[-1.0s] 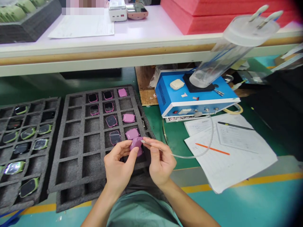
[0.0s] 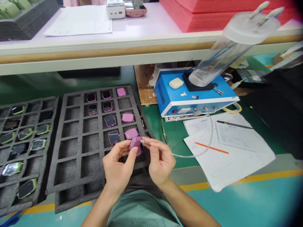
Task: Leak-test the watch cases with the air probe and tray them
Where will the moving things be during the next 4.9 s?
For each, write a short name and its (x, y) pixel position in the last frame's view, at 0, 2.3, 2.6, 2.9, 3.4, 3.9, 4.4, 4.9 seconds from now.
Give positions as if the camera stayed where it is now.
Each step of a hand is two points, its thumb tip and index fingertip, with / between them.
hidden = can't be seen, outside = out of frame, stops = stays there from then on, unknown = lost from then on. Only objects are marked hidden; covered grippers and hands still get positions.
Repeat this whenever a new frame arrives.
purple watch case: (135, 143) hidden (135, 150) (134, 144) (134, 141) stops
metal-tipped air probe with clear hose: (145, 142) hidden (144, 150) (143, 143) (145, 141) stops
left hand: (136, 147)/(133, 144) (142, 162)/(138, 146) (137, 158)/(137, 150) (133, 149)/(133, 144) (135, 147)/(131, 141) stops

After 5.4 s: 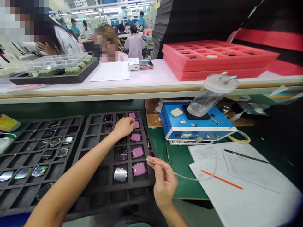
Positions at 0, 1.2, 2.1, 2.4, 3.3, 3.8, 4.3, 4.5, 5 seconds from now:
purple watch case: (132, 115) (139, 157) (142, 157) stops
left hand: (132, 122)/(135, 123) (141, 161)/(138, 158) stops

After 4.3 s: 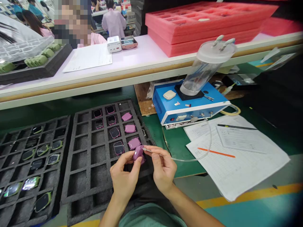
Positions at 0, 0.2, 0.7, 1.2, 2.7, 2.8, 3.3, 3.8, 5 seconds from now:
purple watch case: (138, 153) (138, 152) (140, 151) (140, 150) (122, 106) stops
purple watch case: hidden hidden hidden hidden (116, 174) (116, 174) (119, 170) (124, 156) (123, 158)
left hand: (138, 157)/(136, 153) (138, 157)/(137, 153) (139, 155)/(136, 151) (139, 155)/(135, 151) (121, 108)/(121, 105) (118, 109)/(119, 104) (115, 177)/(124, 169) (123, 157)/(124, 151) (125, 160)/(125, 150)

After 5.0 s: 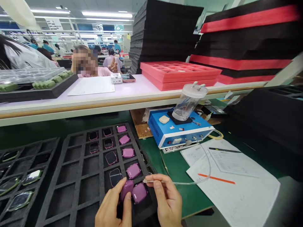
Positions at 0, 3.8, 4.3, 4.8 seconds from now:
purple watch case: (126, 189) (130, 188) (115, 212) (119, 226)
metal-tipped air probe with clear hose: (149, 182) (143, 178) stops
black pen: (225, 150) (226, 100) hidden hidden
left hand: (126, 193)/(126, 179) (127, 188)/(126, 175) (123, 211)/(125, 188) (130, 220)/(129, 197)
right hand: (155, 181)/(149, 178) (229, 118)/(224, 120) unknown

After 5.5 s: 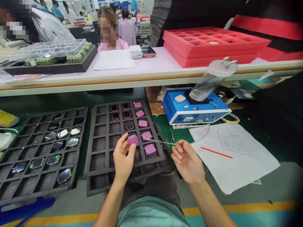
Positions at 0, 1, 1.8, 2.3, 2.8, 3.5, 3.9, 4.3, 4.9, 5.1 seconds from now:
purple watch case: (133, 141) (149, 136) (150, 138) (150, 138) (150, 138) (150, 137) (153, 138) stops
left hand: (135, 143)/(128, 135) (151, 141)/(145, 136) (153, 141)/(147, 136) (152, 142)/(148, 136) (153, 143)/(148, 136) (150, 140)/(146, 134) (154, 143)/(150, 136) stops
right hand: (183, 142)/(178, 143) (163, 137)/(159, 136) (163, 136)/(161, 135) (162, 136)/(160, 136) (162, 136)/(160, 135) (167, 138)/(166, 135) (167, 138)/(165, 135) (166, 138)/(165, 135) stops

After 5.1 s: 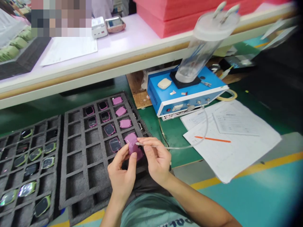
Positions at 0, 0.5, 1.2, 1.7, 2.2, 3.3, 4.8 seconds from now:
purple watch case: (115, 144) (115, 144) (115, 144) (115, 144) (115, 144) (115, 144) (131, 146)

